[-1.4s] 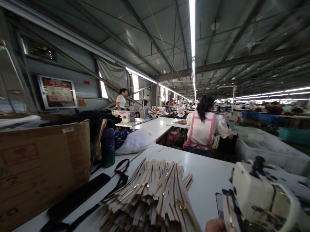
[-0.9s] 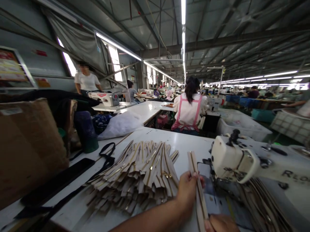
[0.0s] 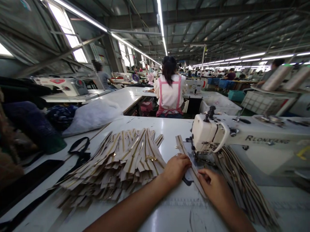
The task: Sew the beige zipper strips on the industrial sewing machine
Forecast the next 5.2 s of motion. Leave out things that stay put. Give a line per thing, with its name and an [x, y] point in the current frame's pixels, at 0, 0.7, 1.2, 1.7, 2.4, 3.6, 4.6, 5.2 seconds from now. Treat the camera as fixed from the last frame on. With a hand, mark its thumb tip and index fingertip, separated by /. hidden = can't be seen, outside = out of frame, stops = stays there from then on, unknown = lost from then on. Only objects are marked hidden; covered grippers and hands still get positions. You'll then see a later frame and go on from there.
beige zipper strip with gold teeth: [191, 166] [192, 167] [191, 161] [194, 159] [194, 158] [196, 156] stops
left hand: [191, 165]/[193, 167] [192, 166]/[193, 166] [191, 159]/[193, 161] [193, 154]/[195, 159] [194, 153]/[196, 157] [198, 173]/[201, 166] [198, 175]/[203, 175] [198, 174]/[205, 175]
right hand: [199, 174]/[196, 173] [204, 182]/[198, 178] [202, 174]/[195, 171] [203, 171]/[197, 167] [202, 169]/[197, 165] [204, 176]/[201, 173] [205, 179]/[206, 185] [256, 177]/[249, 165]

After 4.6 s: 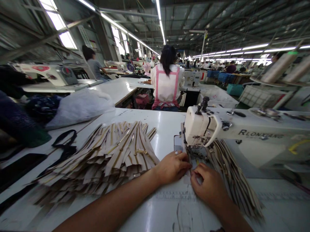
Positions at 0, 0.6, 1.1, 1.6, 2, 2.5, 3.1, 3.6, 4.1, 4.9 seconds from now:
beige zipper strip with gold teeth: [186, 150] [188, 151] [190, 150] [189, 149] [188, 150] [187, 149] [186, 146] [186, 146] [186, 145] [182, 143]
left hand: [188, 170]/[193, 169] [188, 168]/[195, 169] [192, 167]/[197, 170] [189, 167]/[195, 169] [188, 170]/[193, 170] [189, 171]/[193, 169] [188, 167]/[190, 165] [188, 165]/[190, 155] [187, 165]/[188, 149] [185, 168]/[187, 156]
right hand: [195, 173]/[195, 179] [246, 173]/[239, 161] outside outside [197, 174]/[195, 174] [194, 174]/[192, 176] [193, 167]/[192, 171] [191, 164]/[189, 158] [191, 166]/[188, 163] [193, 164]/[188, 158]

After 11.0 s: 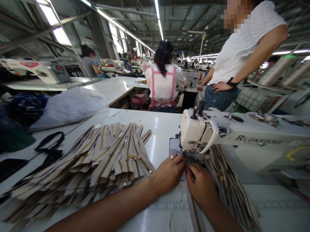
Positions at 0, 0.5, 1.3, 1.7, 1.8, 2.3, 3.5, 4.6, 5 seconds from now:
beige zipper strip with gold teeth: [191, 197] [190, 197] [189, 196] [190, 199] [189, 199] [190, 200] [189, 198] [186, 188] [185, 180]
right hand: [190, 170]/[185, 167] [190, 170]/[185, 168] [190, 170]/[185, 166] [189, 168]/[186, 168] [189, 168]/[186, 168] [189, 168]/[185, 162] [194, 183]/[186, 181] [188, 166]/[184, 163] [187, 166]/[184, 161]

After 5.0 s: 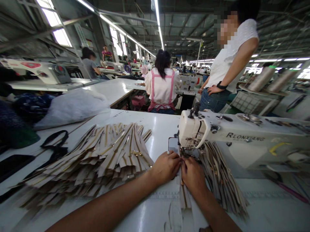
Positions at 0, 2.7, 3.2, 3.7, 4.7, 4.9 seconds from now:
beige zipper strip with gold teeth: hidden hidden [185, 183] [169, 149] [165, 166] [166, 162]
left hand: [181, 164]/[182, 164] [178, 175]/[180, 176] [185, 190]/[195, 198] [173, 153]/[173, 159] [163, 140]/[164, 145] [163, 138]/[164, 140]

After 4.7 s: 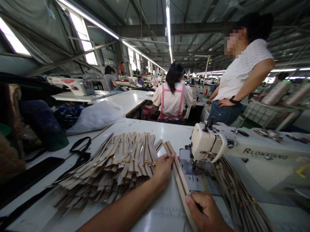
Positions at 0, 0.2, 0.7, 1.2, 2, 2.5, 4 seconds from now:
beige zipper strip with gold teeth: [179, 177] [180, 173] [188, 172] [189, 175] [191, 168] [192, 165] [193, 164]
left hand: [177, 150]/[177, 155] [177, 149]/[177, 150] [188, 174]/[192, 176] [191, 177]/[194, 174] [191, 165]/[192, 165] [192, 164]/[192, 166] [194, 171]/[190, 164]
right hand: [186, 197]/[198, 214] [189, 189]/[194, 206] [195, 182]/[193, 182] [198, 185]/[193, 181] [200, 180]/[194, 177] stops

